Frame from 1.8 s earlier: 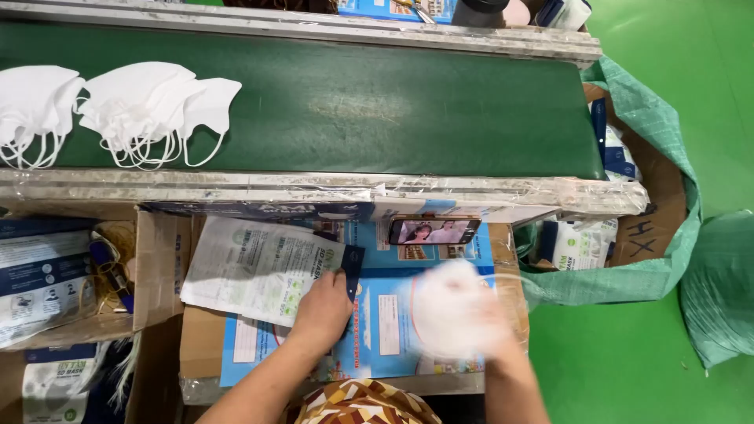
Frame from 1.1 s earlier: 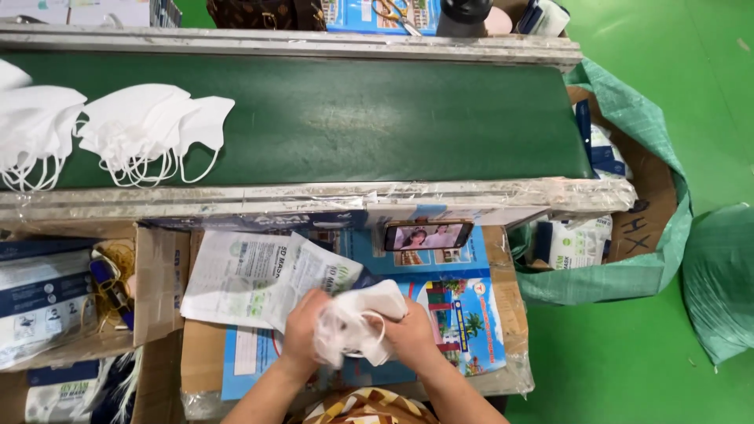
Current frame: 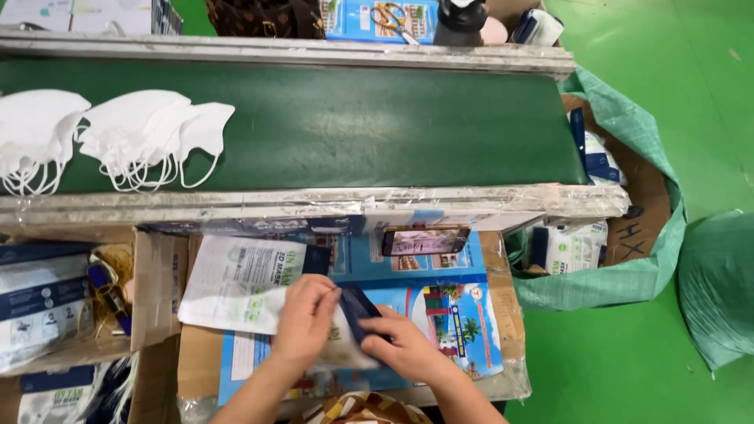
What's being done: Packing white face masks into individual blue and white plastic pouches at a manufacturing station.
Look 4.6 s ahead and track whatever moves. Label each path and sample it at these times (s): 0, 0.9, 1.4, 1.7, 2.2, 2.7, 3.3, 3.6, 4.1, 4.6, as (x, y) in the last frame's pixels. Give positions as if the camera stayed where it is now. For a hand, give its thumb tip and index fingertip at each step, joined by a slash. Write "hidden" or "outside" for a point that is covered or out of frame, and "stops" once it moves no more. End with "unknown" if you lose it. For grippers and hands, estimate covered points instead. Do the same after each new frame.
stack of white face masks: (153, 132) (263, 119) (289, 104) (353, 201) (370, 300) (378, 299) (369, 314) (414, 331) (375, 305) (374, 307)
blue and white plastic pouch: (348, 330) (533, 131) (563, 104) stops
left hand: (337, 296)/(336, 295) (274, 155)/(256, 105) (304, 135)/(299, 95) (328, 217)/(336, 201) (332, 308)/(356, 265) (365, 322)/(379, 270) (334, 309)/(346, 284) (314, 294)/(307, 266) (308, 285)/(305, 270) (309, 282)/(304, 263)
right hand: (364, 338)/(359, 324) (431, 282)/(419, 274) (404, 300)/(395, 291) (417, 288)/(418, 257) (389, 308)/(394, 282) (367, 340)/(398, 279) (382, 334)/(372, 311) (407, 306)/(400, 297) (390, 331)/(380, 301) (386, 329)/(378, 299)

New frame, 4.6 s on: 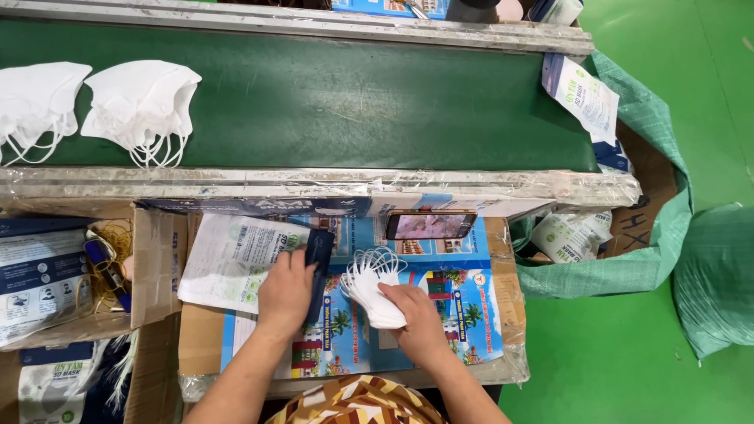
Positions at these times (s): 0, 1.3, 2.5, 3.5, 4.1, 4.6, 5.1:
blue and white plastic pouch: (253, 264) (350, 331) (353, 334) (350, 332) (345, 319) (352, 324) (353, 334)
left hand: (310, 268)/(306, 249) (327, 284)/(330, 288) (343, 311)/(344, 300) (340, 310)/(347, 297) (322, 289)/(327, 286) (332, 298)/(337, 291) (345, 309)/(348, 299)
right hand: (388, 318)/(381, 288) (356, 335)/(348, 322) (360, 312)/(354, 302) (363, 312)/(360, 302) (376, 314)/(373, 301) (371, 308)/(372, 287) (363, 309)/(358, 300)

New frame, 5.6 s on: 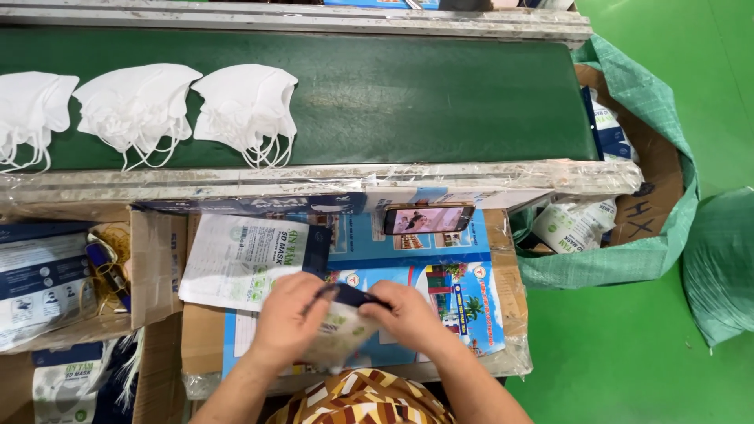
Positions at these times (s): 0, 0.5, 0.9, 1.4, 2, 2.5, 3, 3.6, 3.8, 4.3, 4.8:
stack of white face masks: (245, 106) (242, 100) (325, 162) (357, 294) (366, 292) (362, 312) (363, 292) (381, 288) (369, 293) (364, 288) (346, 298)
blue and white plastic pouch: (341, 324) (501, 142) (596, 125) stops
blue and white plastic pouch: (254, 261) (254, 261) (254, 261) (254, 261) (254, 261) (254, 261) (254, 261) (247, 262) (245, 266) (294, 263) (316, 333)
left hand: (328, 303)/(333, 292) (298, 146)/(245, 90) (301, 168)/(310, 158) (351, 317)/(351, 256) (351, 310)/(360, 256) (349, 311)/(365, 277) (323, 298)/(335, 260) (310, 277)/(308, 255) (307, 263)/(300, 264) (333, 303)/(326, 302) (321, 285)/(319, 276)
right hand: (362, 309)/(372, 308) (439, 255)/(429, 244) (418, 266)/(419, 237) (361, 317)/(377, 266) (359, 317)/(376, 272) (356, 317)/(359, 288) (374, 309)/(365, 287) (395, 297)/(394, 275) (385, 311)/(375, 288) (359, 274)/(366, 270) (342, 321)/(340, 303)

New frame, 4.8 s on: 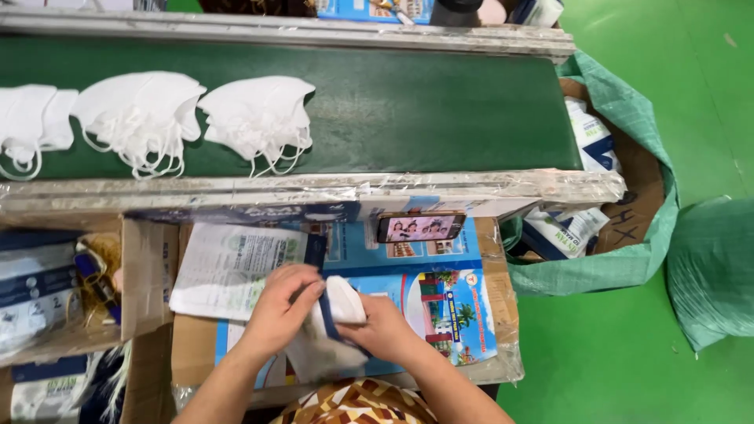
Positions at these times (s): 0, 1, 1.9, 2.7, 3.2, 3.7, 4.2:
stack of white face masks: (258, 117) (258, 117) (334, 150) (363, 297) (374, 325) (372, 286) (329, 315)
blue and white plastic pouch: (316, 336) (333, 329) (597, 139) stops
blue and white plastic pouch: (242, 271) (242, 271) (242, 271) (242, 271) (256, 264) (249, 261) (297, 262)
left hand: (318, 288)/(316, 280) (329, 302)/(326, 299) (310, 177)/(316, 158) (342, 313)/(355, 264) (315, 283)/(312, 254) (309, 283)/(306, 265) (329, 300)/(324, 293)
right hand: (338, 324)/(336, 306) (352, 315)/(358, 314) (418, 273)/(419, 246) (352, 320)/(373, 268) (386, 329)/(375, 317) (384, 304)/(383, 277) (342, 322)/(346, 283)

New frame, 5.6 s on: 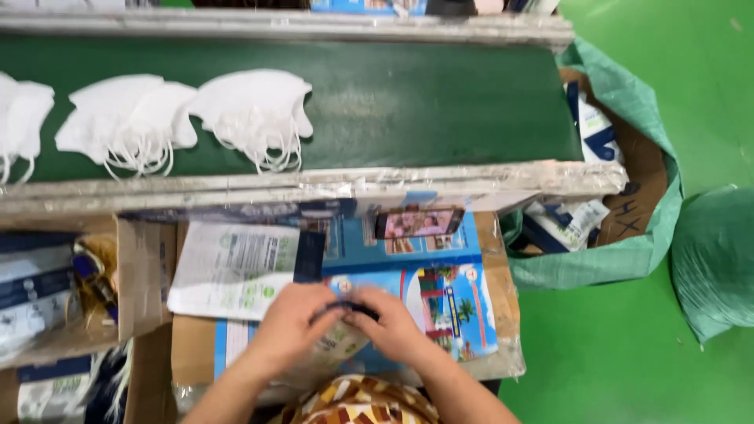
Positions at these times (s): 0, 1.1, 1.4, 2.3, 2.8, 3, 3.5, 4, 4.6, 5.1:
stack of white face masks: (252, 111) (252, 111) (243, 88) (356, 287) (364, 301) (361, 293) (362, 288) (363, 312) (463, 366) (374, 285)
blue and white plastic pouch: (333, 336) (443, 208) (574, 91) hidden hidden hidden hidden hidden hidden hidden
left hand: (339, 312)/(338, 303) (294, 222)/(275, 191) (293, 134)/(256, 83) (338, 308)/(341, 282) (341, 317)/(349, 277) (343, 309)/(347, 279) (340, 312)/(350, 270) (347, 322)/(356, 275) (304, 288)/(292, 257) (301, 280)/(296, 258)
right hand: (347, 318)/(350, 286) (455, 262)/(444, 248) (369, 292)/(371, 283) (364, 302)/(365, 274) (360, 321)/(372, 272) (371, 305)/(374, 276) (365, 310)/(366, 277) (346, 333)/(358, 296) (407, 325)/(388, 329) (390, 306)/(381, 277)

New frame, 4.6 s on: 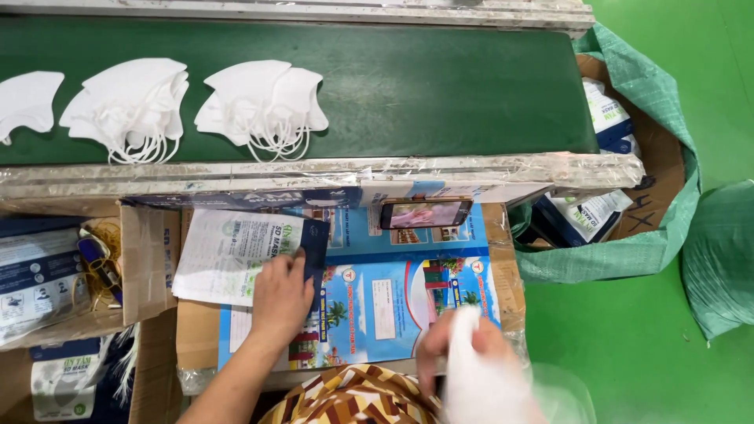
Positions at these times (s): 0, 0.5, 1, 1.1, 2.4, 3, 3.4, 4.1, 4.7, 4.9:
stack of white face masks: (477, 371) (383, 284) (380, 289) (378, 289) (377, 293) (373, 292) (374, 291) (371, 293) (360, 278) (357, 289)
blue and white plastic pouch: (250, 258) (255, 256) (244, 256) (243, 257) (245, 255) (242, 256) (241, 254) (241, 256) (312, 253) (319, 258)
left hand: (312, 282)/(301, 251) (309, 275)/(304, 252) (300, 281)/(296, 251) (301, 279)/(296, 251) (301, 271)/(293, 242) (299, 267)/(291, 245) (303, 265)/(293, 246) (305, 267)/(299, 253) (327, 274)/(324, 268) (340, 283)/(336, 272)
right hand: (415, 324)/(395, 328) (398, 305)/(390, 275) (396, 310)/(380, 281) (395, 311)/(378, 282) (403, 318)/(375, 287) (397, 318)/(372, 287) (398, 318)/(372, 287) (395, 318)/(369, 289) (365, 280)/(362, 279) (346, 282)/(338, 285)

